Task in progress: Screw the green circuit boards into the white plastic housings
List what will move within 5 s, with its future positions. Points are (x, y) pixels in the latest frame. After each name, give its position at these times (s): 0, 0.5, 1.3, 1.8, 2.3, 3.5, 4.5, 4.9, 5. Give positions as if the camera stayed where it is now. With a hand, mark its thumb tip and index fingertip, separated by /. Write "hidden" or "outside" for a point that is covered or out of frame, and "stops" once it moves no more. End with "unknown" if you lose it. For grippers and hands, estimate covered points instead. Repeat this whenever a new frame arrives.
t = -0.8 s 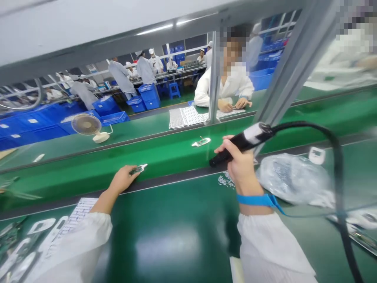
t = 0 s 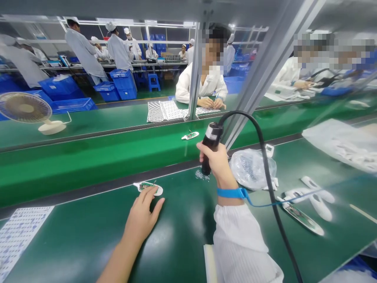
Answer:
black corded electric screwdriver: (210, 147) (194, 148) (176, 154) (175, 154) (169, 158) (163, 159) (178, 156) (218, 151) (222, 151)
white housing with green circuit board: (149, 189) (134, 189) (129, 192) (129, 193) (130, 196) (138, 196) (140, 192) (164, 139) (171, 133)
left hand: (160, 197)/(158, 187) (167, 195)/(167, 187) (162, 192)/(165, 194) (163, 193)/(166, 195) (155, 191)/(154, 185) (160, 191)/(161, 190) (159, 192)/(161, 190) (167, 149)/(168, 149) (172, 141)/(172, 141)
right hand: (196, 143)/(200, 146) (181, 145)/(182, 147) (164, 153)/(164, 154) (163, 153)/(164, 154) (153, 160)/(157, 160) (147, 165)/(154, 168) (167, 153)/(171, 154) (219, 139)/(210, 143) (220, 139)/(212, 142)

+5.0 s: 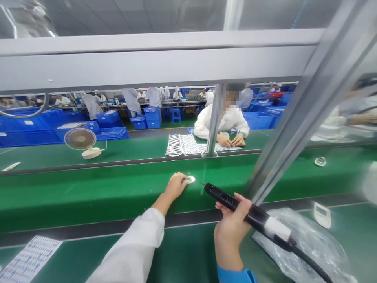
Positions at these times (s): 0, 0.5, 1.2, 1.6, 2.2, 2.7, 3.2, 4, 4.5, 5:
black corded electric screwdriver: (249, 212) (258, 217) (266, 221) (269, 223) (181, 211) (167, 222) stops
white housing with green circuit board: (187, 180) (192, 177) (208, 174) (215, 172) (138, 259) (131, 267) (129, 269) (125, 268) (126, 267) (129, 260)
left hand: (188, 180)/(188, 179) (185, 180)/(186, 176) (201, 176)/(202, 174) (211, 175)/(210, 173) (129, 267)/(128, 263) (116, 278)/(119, 264) (120, 268)/(121, 268) (114, 261)/(117, 255) stops
right hand: (245, 196)/(234, 194) (257, 201)/(243, 197) (266, 204)/(251, 199) (265, 202)/(252, 199) (180, 199)/(173, 205) (131, 249)/(139, 249) (125, 276)/(118, 271) (122, 273)/(112, 267) (124, 271)/(117, 266) (125, 264)/(120, 255)

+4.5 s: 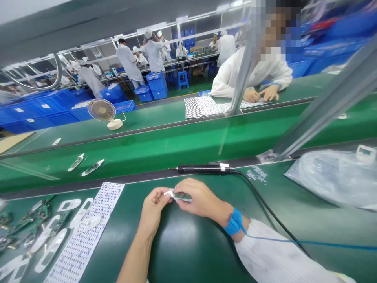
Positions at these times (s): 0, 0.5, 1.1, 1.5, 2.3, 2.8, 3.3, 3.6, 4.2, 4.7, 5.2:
black corded electric screwdriver: (204, 168) (204, 168) (204, 168) (204, 168) (204, 168) (204, 168) (204, 168) (204, 168) (204, 168) (204, 168) (217, 156)
white housing with green circuit board: (180, 196) (181, 192) (180, 194) (181, 191) (180, 190) (181, 190) (186, 190) (184, 191) (192, 147) (254, 128) (254, 128)
left hand: (171, 193)/(169, 190) (170, 192)/(170, 190) (173, 191)/(172, 189) (170, 189)/(172, 187) (169, 189)/(172, 187) (169, 189)/(171, 186) (171, 188)/(172, 187) (171, 190)/(172, 188) (174, 155)/(171, 156) (191, 146)/(188, 143) (213, 164)/(214, 155)
right hand: (179, 198)/(175, 195) (178, 194)/(174, 189) (179, 196)/(175, 193) (178, 194)/(178, 192) (178, 195)/(176, 189) (178, 194)/(176, 191) (177, 194)/(178, 190) (177, 197)/(178, 195) (197, 168)/(199, 157) (194, 165)/(196, 182) (218, 161)/(216, 173)

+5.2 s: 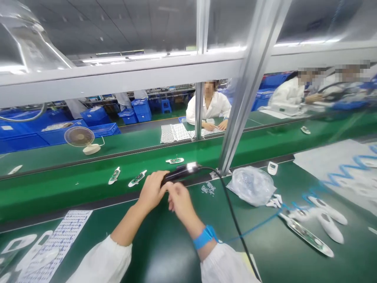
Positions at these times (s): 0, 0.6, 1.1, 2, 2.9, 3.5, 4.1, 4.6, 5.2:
black corded electric screwdriver: (176, 175) (243, 160) (229, 163) (227, 163) (191, 170) (191, 169) (190, 170) (189, 170) (184, 172)
white housing with green circuit board: (137, 178) (147, 176) hidden hidden (111, 213) stops
white housing with green circuit board: (115, 175) (115, 175) (115, 175) (147, 164) (155, 200) (154, 198) (152, 197) (151, 198) (154, 197)
left hand: (171, 182)/(173, 174) (149, 170)/(147, 172) unknown
right hand: (169, 178)/(170, 188) (239, 151)/(241, 150) (217, 157)/(219, 160) (221, 158)/(219, 159) (185, 169)/(182, 169) (184, 169)/(183, 168) (183, 169)/(182, 169) (183, 169)/(181, 169) (171, 176)/(173, 174)

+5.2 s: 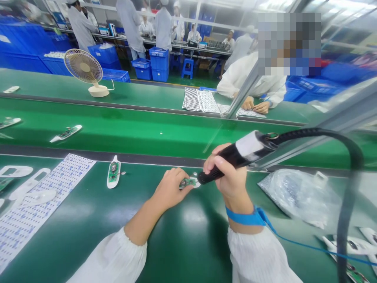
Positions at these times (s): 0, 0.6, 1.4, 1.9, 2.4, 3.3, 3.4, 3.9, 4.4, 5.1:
black corded electric screwdriver: (237, 156) (226, 157) (232, 154) (285, 154) (315, 160) (284, 155) (282, 156) (288, 155) (292, 155) (283, 154)
white housing with green circuit board: (189, 182) (184, 183) (200, 182) (204, 129) (245, 131) stops
left hand: (191, 185)/(189, 180) (192, 185)/(189, 183) (191, 184)/(188, 183) (194, 129)/(190, 129) (242, 201)/(242, 179) (220, 183)/(221, 182) (219, 183)/(221, 183) (218, 181)/(219, 181) (216, 180)/(217, 182) (204, 168)/(201, 160)
right hand: (214, 156)/(216, 153) (200, 158)/(205, 158) (213, 153)/(215, 150) (264, 145)/(263, 148) (300, 143)/(298, 149) (269, 141)/(268, 146) (270, 142)/(269, 147) (271, 149)/(266, 148) (276, 151)/(269, 148) (268, 147)/(264, 147)

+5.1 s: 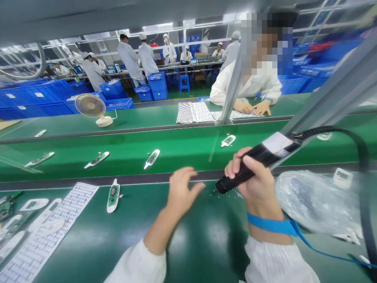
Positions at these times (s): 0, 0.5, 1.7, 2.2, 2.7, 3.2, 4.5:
black corded electric screwdriver: (259, 161) (259, 160) (207, 169) (206, 170) (203, 167) (207, 167) (273, 160)
white housing with green circuit board: (152, 159) (176, 173) (186, 198) (185, 198) (186, 197) (187, 197) (193, 146)
left hand: (199, 182)/(195, 174) (177, 178)/(176, 171) (191, 200)/(191, 198) (191, 201)/(190, 198) (190, 201)/(191, 196) (190, 200)/(191, 196) (195, 147)/(194, 146)
right hand: (244, 156)/(241, 156) (231, 157)/(232, 155) (185, 171)/(190, 169) (184, 172)/(189, 169) (181, 173)/(189, 175) (186, 174)/(190, 168) (264, 151)/(259, 153)

